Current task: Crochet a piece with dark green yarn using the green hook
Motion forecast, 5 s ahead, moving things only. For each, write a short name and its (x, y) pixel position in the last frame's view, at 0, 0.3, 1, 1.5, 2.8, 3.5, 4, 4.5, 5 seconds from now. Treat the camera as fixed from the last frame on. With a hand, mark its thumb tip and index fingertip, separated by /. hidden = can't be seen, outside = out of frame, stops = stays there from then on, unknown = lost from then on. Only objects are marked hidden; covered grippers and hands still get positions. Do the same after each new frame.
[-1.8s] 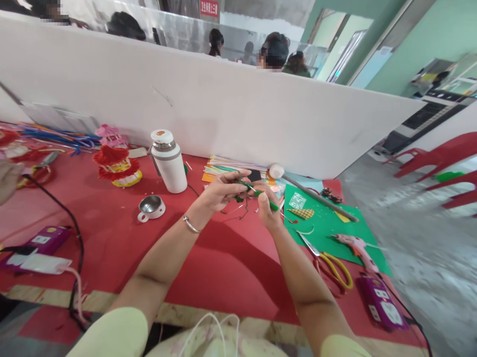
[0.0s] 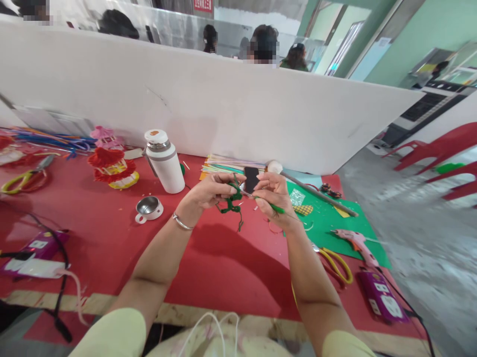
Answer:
green crochet hook: (266, 203) (265, 203) (263, 201) (262, 199) (262, 205) (266, 194) (263, 190) (270, 197) (271, 199)
dark green crochet piece: (233, 199) (233, 199) (235, 193) (240, 201) (230, 199) (238, 191) (242, 204) (240, 203) (238, 201)
left hand: (237, 192)/(245, 180) (237, 191)/(245, 177) (245, 189)/(246, 171) (241, 188)/(249, 173) (235, 187)/(242, 174) (246, 188)/(246, 178) (243, 194)/(250, 183) unknown

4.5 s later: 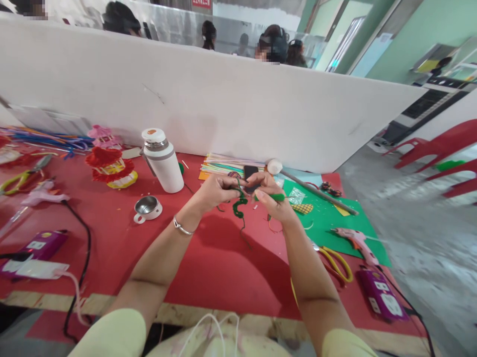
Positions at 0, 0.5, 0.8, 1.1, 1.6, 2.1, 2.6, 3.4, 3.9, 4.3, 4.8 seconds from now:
green crochet hook: (270, 196) (270, 199) (258, 202) (253, 201) (254, 202) (274, 199) (263, 198) (255, 194) (262, 198) (265, 197) (269, 200)
dark green crochet piece: (239, 202) (237, 201) (238, 193) (236, 191) (239, 196) (243, 209) (239, 198) (243, 190) (245, 195) (241, 196) (231, 201)
right hand: (256, 192)/(253, 204) (257, 191)/(253, 201) (248, 196)/(245, 198) (243, 198)/(240, 193) (246, 200)/(241, 198) (260, 194)/(251, 204) (257, 188)/(246, 195) (246, 191)/(247, 188) (254, 193)/(248, 195) (255, 198)/(248, 193) (255, 200)/(247, 197)

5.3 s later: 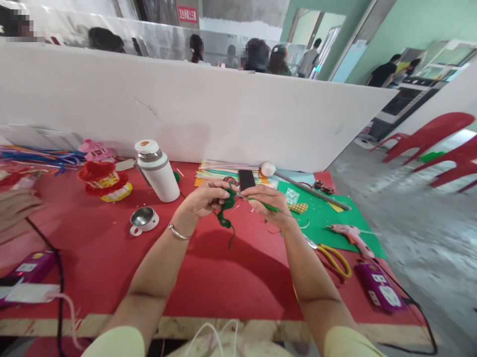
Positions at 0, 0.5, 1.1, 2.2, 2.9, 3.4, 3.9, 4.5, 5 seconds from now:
green crochet hook: (263, 204) (265, 199) (263, 197) (256, 202) (255, 202) (260, 202) (260, 203) (257, 197) (277, 190)
dark green crochet piece: (227, 206) (227, 207) (232, 201) (229, 197) (233, 198) (232, 196) (233, 193) (233, 191) (248, 187)
left hand: (229, 197)/(236, 191) (230, 197)/(236, 190) (239, 188)/(238, 180) (230, 190)/(232, 184) (234, 190)/(236, 183) (234, 182)/(236, 179) (233, 178)/(233, 183) (233, 181)/(231, 184) (227, 182)/(227, 183)
right hand: (250, 203)/(242, 202) (252, 194)/(242, 204) (254, 188)/(243, 199) (247, 204)/(242, 195) (245, 203)/(240, 197) (250, 195)/(241, 199) (252, 193)/(242, 198) (246, 188)/(237, 190) (269, 177)/(257, 185)

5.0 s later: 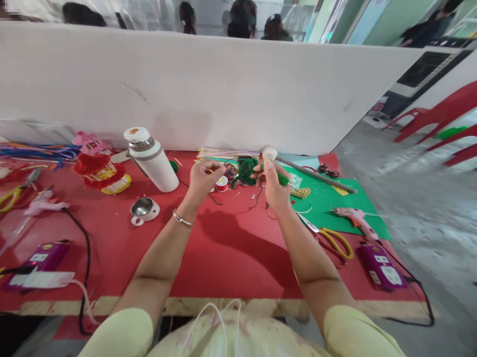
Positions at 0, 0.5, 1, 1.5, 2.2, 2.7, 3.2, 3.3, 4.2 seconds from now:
green crochet hook: (276, 175) (267, 172) (269, 175) (270, 174) (270, 178) (255, 188) (254, 190) (254, 190) (268, 179)
dark green crochet piece: (245, 173) (247, 171) (246, 172) (248, 172) (245, 172) (237, 175) (232, 179) (232, 179) (238, 183)
left hand: (224, 168)/(224, 170) (235, 198)/(236, 198) (231, 199)/(234, 200) (232, 202)/(234, 204) (234, 172)/(234, 175) (228, 170)/(237, 169) (228, 172)/(232, 170) (227, 172)/(232, 170) (228, 175)/(237, 177)
right hand: (267, 161)/(255, 170) (258, 163)/(251, 170) (259, 165)/(250, 171) (259, 164)/(251, 170) (258, 170)/(250, 175) (245, 185)/(240, 180) (244, 185)/(239, 180) (244, 186)/(239, 180) (252, 173)/(246, 182)

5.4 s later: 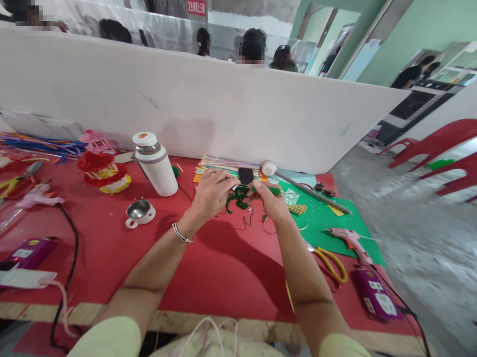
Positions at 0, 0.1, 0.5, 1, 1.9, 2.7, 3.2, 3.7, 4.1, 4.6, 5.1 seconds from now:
dark green crochet piece: (239, 196) (240, 196) (240, 197) (240, 197) (240, 192) (241, 191) (242, 189) (240, 184) (236, 189) stops
left hand: (230, 184)/(241, 184) (229, 183)/(241, 184) (225, 183)/(239, 185) (227, 184)/(240, 186) (234, 184)/(245, 176) (236, 182)/(244, 176) (235, 180)/(242, 175) (230, 179)/(240, 173) (225, 178)/(238, 178) (227, 180)/(240, 180) (233, 180)/(244, 178)
right hand: (253, 181)/(248, 191) (253, 181)/(248, 192) (253, 182)/(248, 192) (253, 182)/(248, 192) (262, 180)/(249, 185) (264, 180)/(249, 187) (267, 179)/(250, 186) (263, 184)/(247, 188) (258, 187)/(242, 193) stops

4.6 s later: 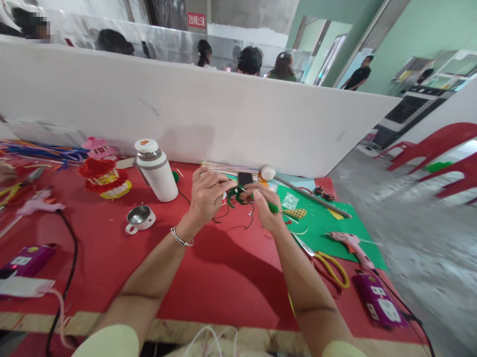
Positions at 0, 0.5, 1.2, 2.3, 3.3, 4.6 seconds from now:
dark green crochet piece: (236, 194) (235, 195) (237, 193) (246, 209) (244, 204) (240, 201)
right hand: (256, 192)/(241, 198) (256, 191)/(240, 197) (255, 192)/(241, 194) (262, 188)/(252, 198) (260, 186)/(251, 197) (256, 189)/(245, 196)

